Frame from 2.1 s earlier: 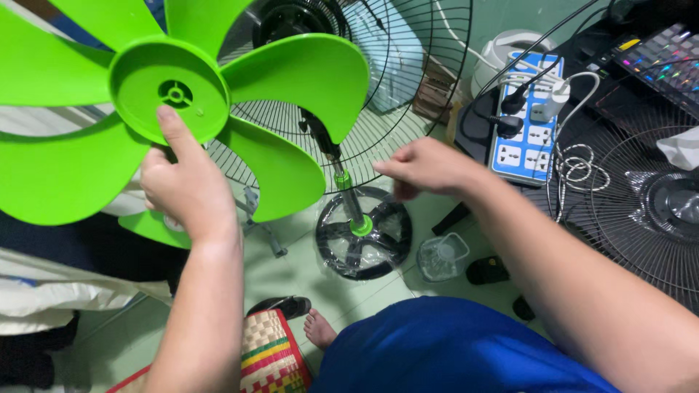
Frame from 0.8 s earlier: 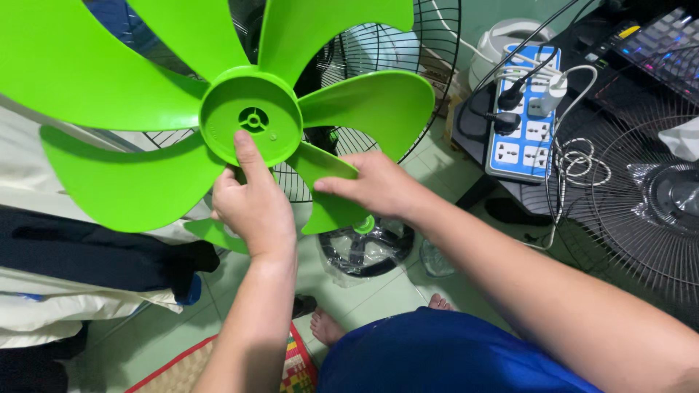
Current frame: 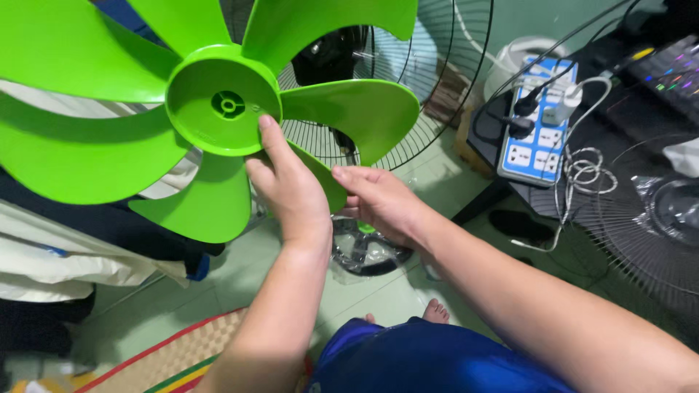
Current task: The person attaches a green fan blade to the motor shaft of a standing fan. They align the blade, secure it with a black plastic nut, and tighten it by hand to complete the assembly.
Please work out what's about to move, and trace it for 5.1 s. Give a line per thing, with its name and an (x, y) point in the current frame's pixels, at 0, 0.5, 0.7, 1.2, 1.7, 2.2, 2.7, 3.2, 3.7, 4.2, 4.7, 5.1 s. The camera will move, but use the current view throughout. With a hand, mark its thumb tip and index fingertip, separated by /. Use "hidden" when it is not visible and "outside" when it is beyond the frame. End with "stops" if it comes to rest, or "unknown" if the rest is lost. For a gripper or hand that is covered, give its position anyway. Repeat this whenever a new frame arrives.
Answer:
green plastic fan blade: (225, 103) (266, 104) (268, 87) (261, 87) (328, 114) (287, 105) (321, 156) (265, 131) (280, 122) (295, 130) (282, 144) (284, 172)
left hand: (263, 124)/(268, 118) (292, 131)/(299, 142) (297, 123)/(291, 136) (280, 128)/(265, 136) (321, 134)/(290, 136) (280, 117)/(244, 124) (304, 145)/(268, 156) (254, 117)/(215, 146) (268, 106)/(232, 136) (290, 116)/(245, 128) (278, 128)/(230, 126) (286, 162)/(254, 128)
right hand: (341, 171)/(323, 178) (339, 232)/(345, 239) (391, 216)/(383, 211) (425, 140)/(413, 141) (383, 157)/(387, 153) (456, 108)/(462, 144) (376, 172)/(384, 164) (452, 179)/(460, 194) (448, 126)/(445, 143) (407, 98)/(419, 102) (416, 209)/(427, 214) (418, 129)/(417, 124)

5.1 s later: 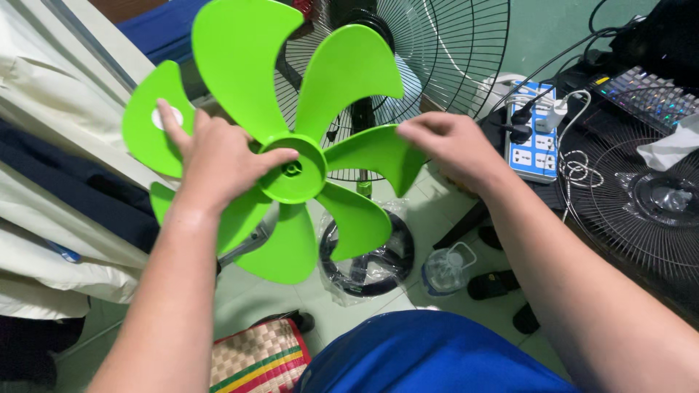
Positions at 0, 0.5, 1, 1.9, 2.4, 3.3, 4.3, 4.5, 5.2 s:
green plastic fan blade: (292, 168) (302, 176) (296, 176) (345, 61) (354, 56) (354, 59) (347, 53) (345, 53) (341, 59)
left hand: (295, 158)/(265, 130) (310, 166)/(286, 139) (301, 167)/(279, 139) (325, 43)/(312, 72) (335, 38)/(323, 65) (333, 51)/(322, 70) (341, 55)/(315, 68) (341, 54)/(313, 68) (338, 62)/(312, 73)
right hand: (407, 131)/(404, 130) (386, 177)/(394, 169) (433, 116)/(448, 78) (409, 52)/(411, 64) (353, 95)/(349, 113) (354, 74)/(350, 103) (351, 72)/(349, 105) (349, 71)/(349, 104) (345, 77)/(349, 111)

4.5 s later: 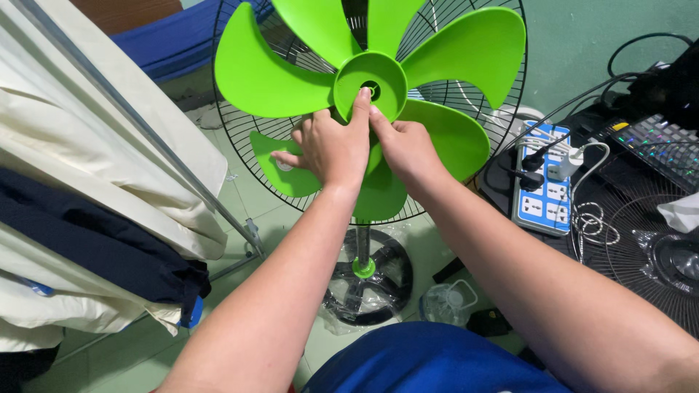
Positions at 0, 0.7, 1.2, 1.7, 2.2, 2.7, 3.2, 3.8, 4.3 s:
green plastic fan blade: (369, 90) (364, 95) (359, 100) (369, 125) (389, 107) (385, 108) (376, 106) stops
left hand: (366, 92)/(333, 101) (362, 100)/(331, 107) (357, 105)/(326, 110) (371, 136)/(330, 127) (388, 113)/(359, 124) (383, 116)/(358, 130) (374, 114)/(355, 129) (370, 117)/(353, 129) (368, 125)/(351, 130)
right hand: (373, 109)/(368, 140) (369, 115)/(369, 149) (364, 119)/(368, 152) (376, 146)/(376, 158) (393, 131)/(385, 153) (387, 131)/(386, 152) (382, 125)/(390, 146) (381, 122)/(388, 146) (394, 107)/(410, 112)

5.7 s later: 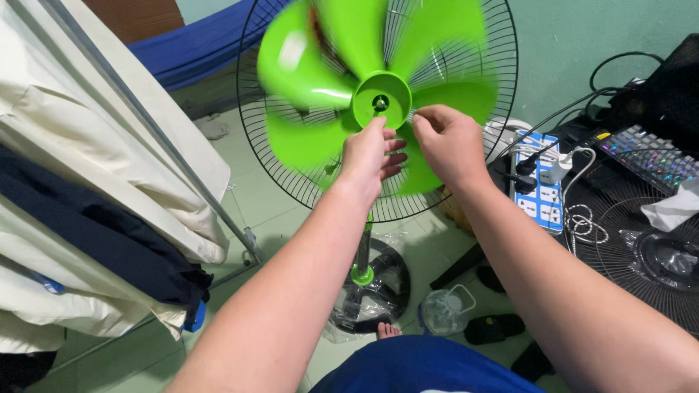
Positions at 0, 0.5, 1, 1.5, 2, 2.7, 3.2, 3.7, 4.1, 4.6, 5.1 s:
left hand: (381, 117)/(395, 132) (372, 101)/(386, 112) (371, 97)/(379, 107) (382, 98)/(394, 110) (380, 106)/(395, 111) stops
right hand: (417, 117)/(417, 114) (425, 106)/(458, 63) (428, 105)/(461, 53) (371, 237)/(372, 244) (384, 195)/(383, 203) (401, 155)/(399, 160) (423, 124)/(429, 107) (425, 123)/(431, 111) (398, 188)/(420, 135) (384, 170)/(381, 180) (434, 118)/(436, 111)

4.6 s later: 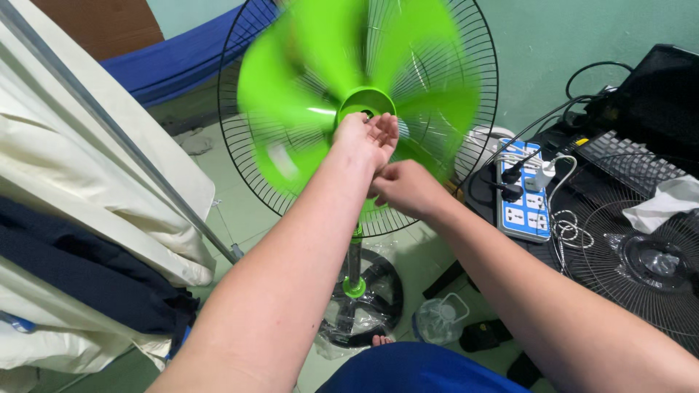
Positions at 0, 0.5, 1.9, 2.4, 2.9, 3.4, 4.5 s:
right hand: (370, 182)/(368, 191) (416, 128)/(417, 121) (422, 124)/(437, 65) (415, 152)/(423, 122) (400, 155)/(400, 148) (381, 252)/(378, 241) (394, 163)/(392, 176)

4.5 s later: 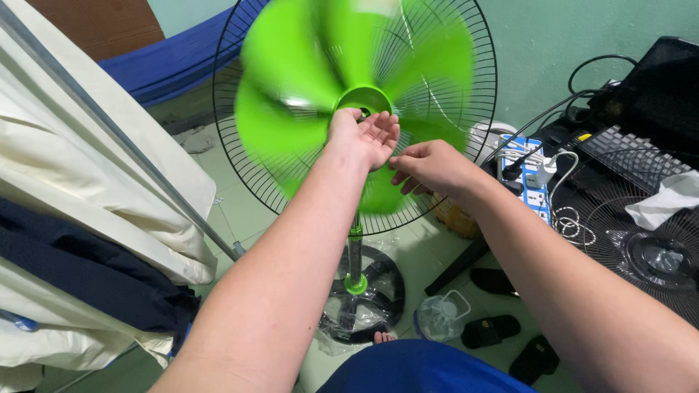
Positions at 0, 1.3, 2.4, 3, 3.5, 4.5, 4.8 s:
right hand: (394, 160)/(392, 173) (416, 114)/(418, 108) (388, 273)/(389, 268) (396, 168)/(393, 171) (410, 148)/(405, 152) (421, 120)/(434, 91) (368, 328)/(375, 328)

